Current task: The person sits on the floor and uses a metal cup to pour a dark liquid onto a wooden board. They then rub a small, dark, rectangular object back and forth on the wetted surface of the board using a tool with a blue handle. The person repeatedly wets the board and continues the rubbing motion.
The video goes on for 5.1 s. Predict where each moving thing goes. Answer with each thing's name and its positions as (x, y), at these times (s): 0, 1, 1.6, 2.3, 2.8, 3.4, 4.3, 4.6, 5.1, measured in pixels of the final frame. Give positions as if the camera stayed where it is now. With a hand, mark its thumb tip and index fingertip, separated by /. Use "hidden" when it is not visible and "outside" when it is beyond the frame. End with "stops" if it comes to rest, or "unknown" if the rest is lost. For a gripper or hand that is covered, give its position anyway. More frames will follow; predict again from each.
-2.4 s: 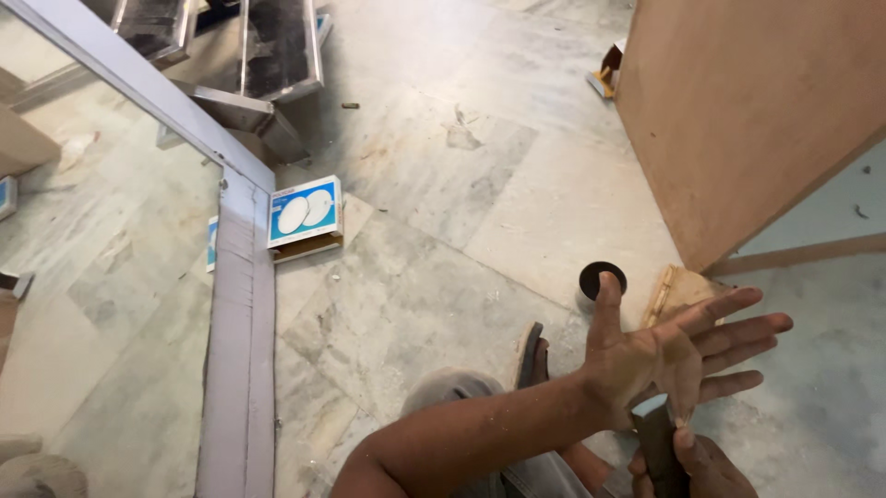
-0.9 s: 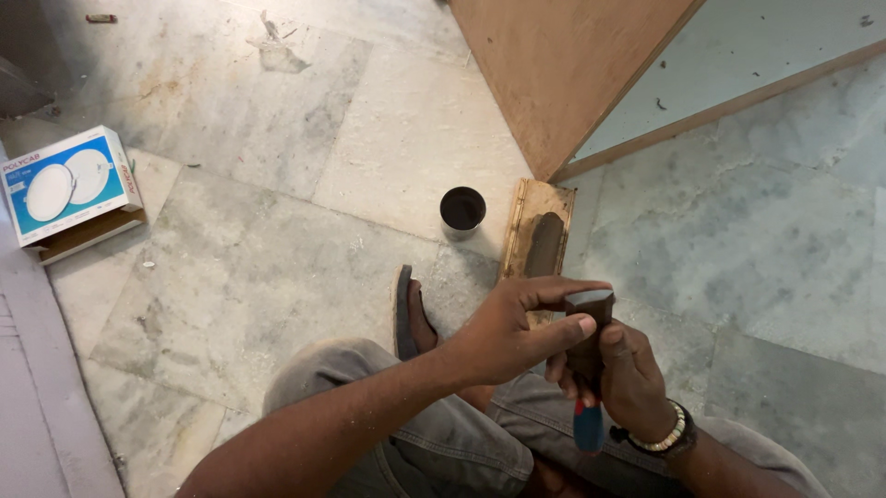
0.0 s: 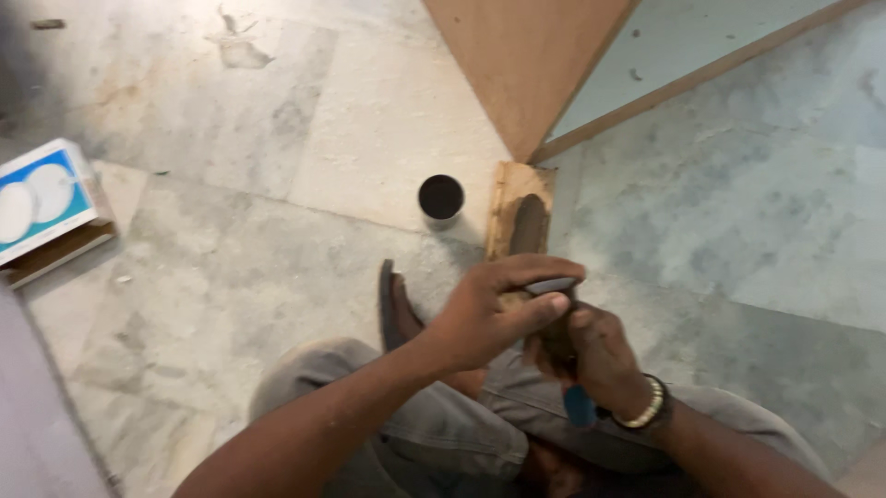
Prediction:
chisel with blue and red handle: (565, 354) (544, 333) (553, 324) (562, 313) (610, 325) (652, 286) (623, 283) (626, 288) (631, 288)
left hand: (556, 305)/(574, 279) (526, 299)/(527, 278) (519, 288)/(518, 272) (512, 285)/(512, 277) (540, 289)/(538, 280) (626, 205)/(623, 191) (620, 225)/(628, 215) (624, 223)/(632, 219) (627, 231)/(632, 225)
right hand: (580, 309)/(528, 335) (557, 306)/(518, 330) (556, 301)/(509, 324) (564, 301)/(534, 321) (604, 313)/(562, 328) (685, 239)/(605, 270) (671, 229)/(589, 270) (669, 241)/(584, 276) (664, 252)/(585, 279)

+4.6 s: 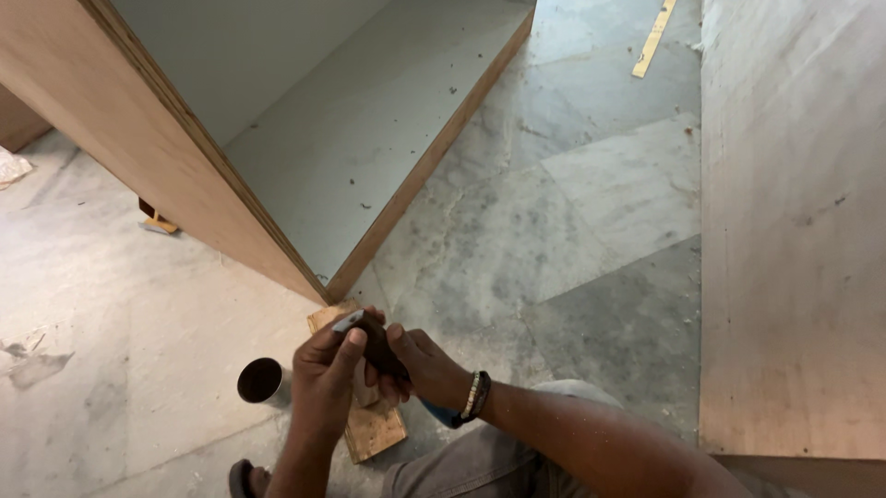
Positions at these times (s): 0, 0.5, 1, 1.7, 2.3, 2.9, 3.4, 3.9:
left hand: (360, 330)/(378, 317) (361, 337)/(371, 326) (346, 340)/(355, 329) (352, 346)/(355, 328) (359, 343)/(372, 323) (360, 346)/(366, 318) (356, 340)/(368, 320) (354, 341)/(371, 321)
right hand: (398, 323)/(376, 381) (396, 335)/(379, 382) (390, 341)/(376, 386) (391, 341)/(376, 385) stops

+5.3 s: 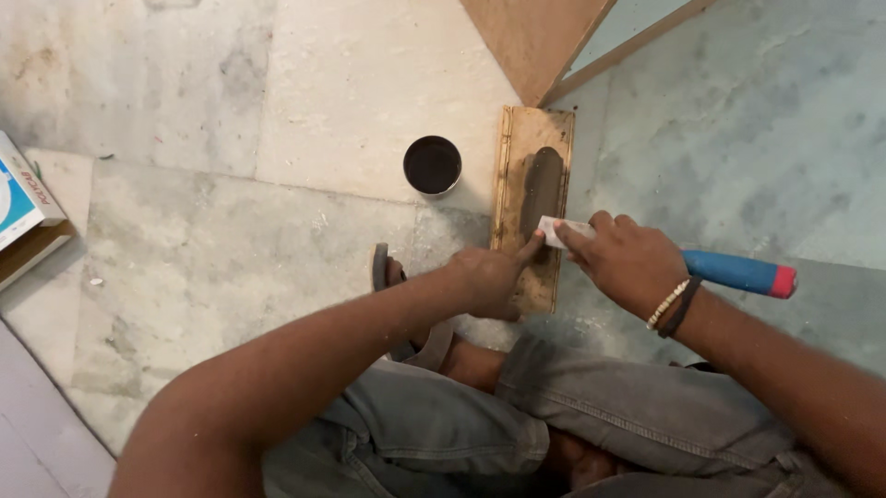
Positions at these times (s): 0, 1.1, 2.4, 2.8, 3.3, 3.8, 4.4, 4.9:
chisel with blue and red handle: (664, 259) (659, 236) (689, 264) (690, 252) (710, 211) (691, 291) (539, 169) (526, 163)
metal cup: (433, 167) (433, 167) (433, 167) (433, 167) (433, 167) (456, 193) (451, 180) (451, 180)
left hand: (516, 328)/(540, 231) (547, 309)/(541, 216) (551, 325)/(560, 223) (555, 312)/(557, 220) (539, 219)/(498, 113) (476, 215)/(428, 160) (421, 185)/(420, 150) (420, 181)/(422, 167)
right hand: (576, 263)/(561, 229) (573, 239)/(564, 220) (587, 265)/(579, 241) (591, 257)/(581, 235) (657, 180)/(654, 174) (675, 221)/(637, 238) (476, 198)/(485, 188) (471, 194)/(478, 183)

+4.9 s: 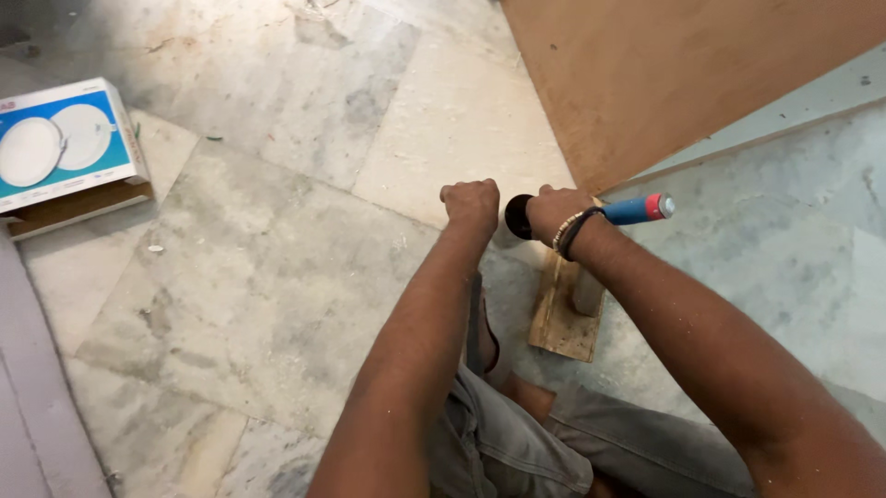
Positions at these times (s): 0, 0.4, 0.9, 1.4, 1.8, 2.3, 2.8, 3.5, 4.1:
chisel with blue and red handle: (592, 214) (595, 212) (610, 221) (670, 304) (654, 339) (674, 320) (672, 301) (645, 287) (645, 269)
left hand: (481, 208)/(483, 198) (481, 207)/(484, 200) (481, 208)/(483, 203) (475, 238)/(469, 207) (521, 289)/(491, 273) (561, 379)/(589, 289) (574, 378)/(589, 283) (563, 342)/(592, 265) (599, 334)/(603, 250)
right hand: (539, 226)/(544, 220) (543, 221)/(547, 220) (550, 225)/(550, 219) (650, 257)/(622, 265) (647, 286)/(617, 306) (605, 301)/(596, 271) (598, 293)/(593, 273) (598, 279)/(592, 270) (595, 256)/(591, 247)

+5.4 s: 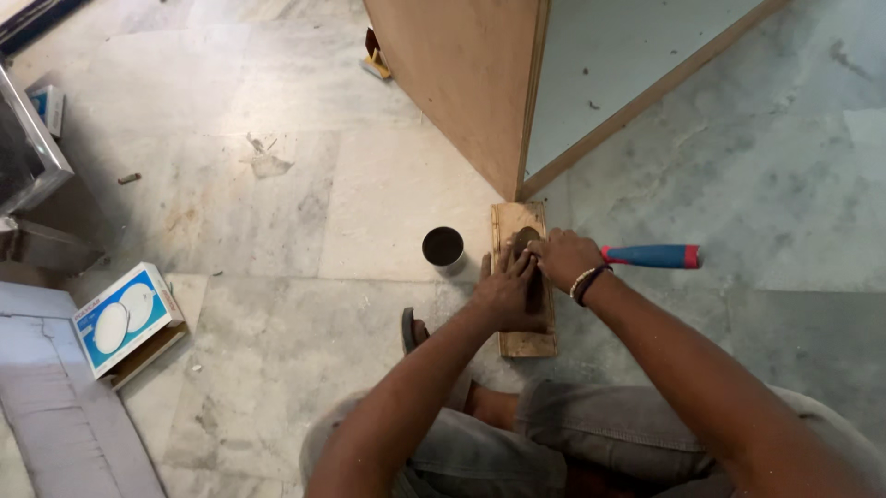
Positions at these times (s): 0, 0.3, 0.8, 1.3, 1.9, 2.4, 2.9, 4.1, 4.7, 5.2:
chisel with blue and red handle: (606, 255) (609, 259) (605, 240) (600, 244) (610, 265) (592, 265) (605, 258) (592, 278) (574, 269) hidden
left hand: (542, 331)/(532, 253) (538, 340)/(532, 257) (537, 316)/(529, 243) (533, 313)/(524, 245) (535, 341)/(536, 267) (532, 329)/(521, 258) (539, 316)/(529, 245) (521, 333)/(507, 260) (523, 322)/(496, 252) (547, 334)/(546, 279)
right hand: (540, 268)/(535, 251) (540, 268)/(533, 254) (537, 251)/(531, 234) (536, 255)/(526, 235) (543, 276)/(540, 265) (530, 277)/(527, 265) (536, 258)/(528, 242) (518, 283)/(512, 263) (505, 269)/(501, 250) (460, 285)/(451, 266)

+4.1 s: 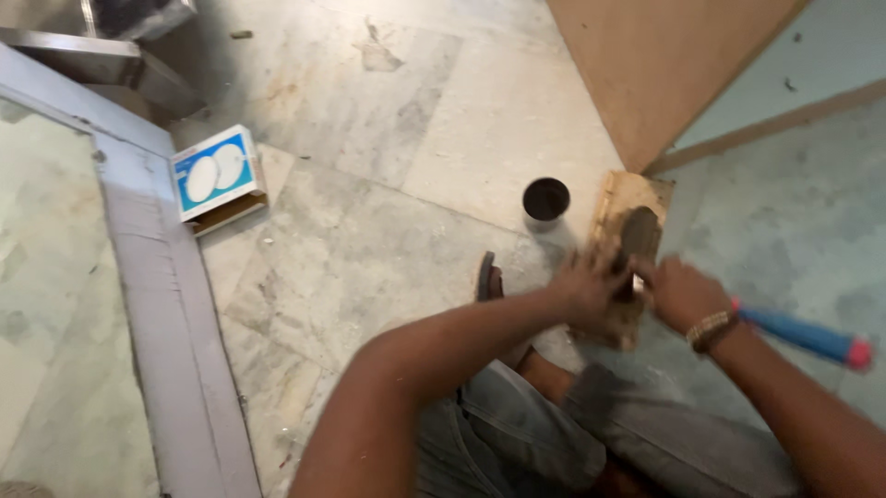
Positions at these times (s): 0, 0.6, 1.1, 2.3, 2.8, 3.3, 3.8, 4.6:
chisel with blue and red handle: (737, 310) (714, 292) hidden (725, 316) (724, 314) (723, 311) (725, 311) (791, 322)
wooden board with sharpening stone: (622, 257) (622, 257) (622, 257) (622, 257) (622, 257) (622, 257) (622, 257) (596, 254)
left hand: (628, 341)/(634, 259) (635, 330)/(623, 246) (668, 354)/(682, 295) (216, 397)/(138, 366) (170, 440)/(125, 402) (153, 433)/(116, 389) (397, 287)/(365, 234) (637, 308)/(587, 269)
right hand: (640, 288)/(638, 263) (628, 267)/(628, 246) (573, 270)/(567, 247) (639, 287)/(641, 261) (634, 286)/(639, 256) (635, 286)/(638, 256) (638, 285)/(641, 256) (692, 267)/(699, 242)

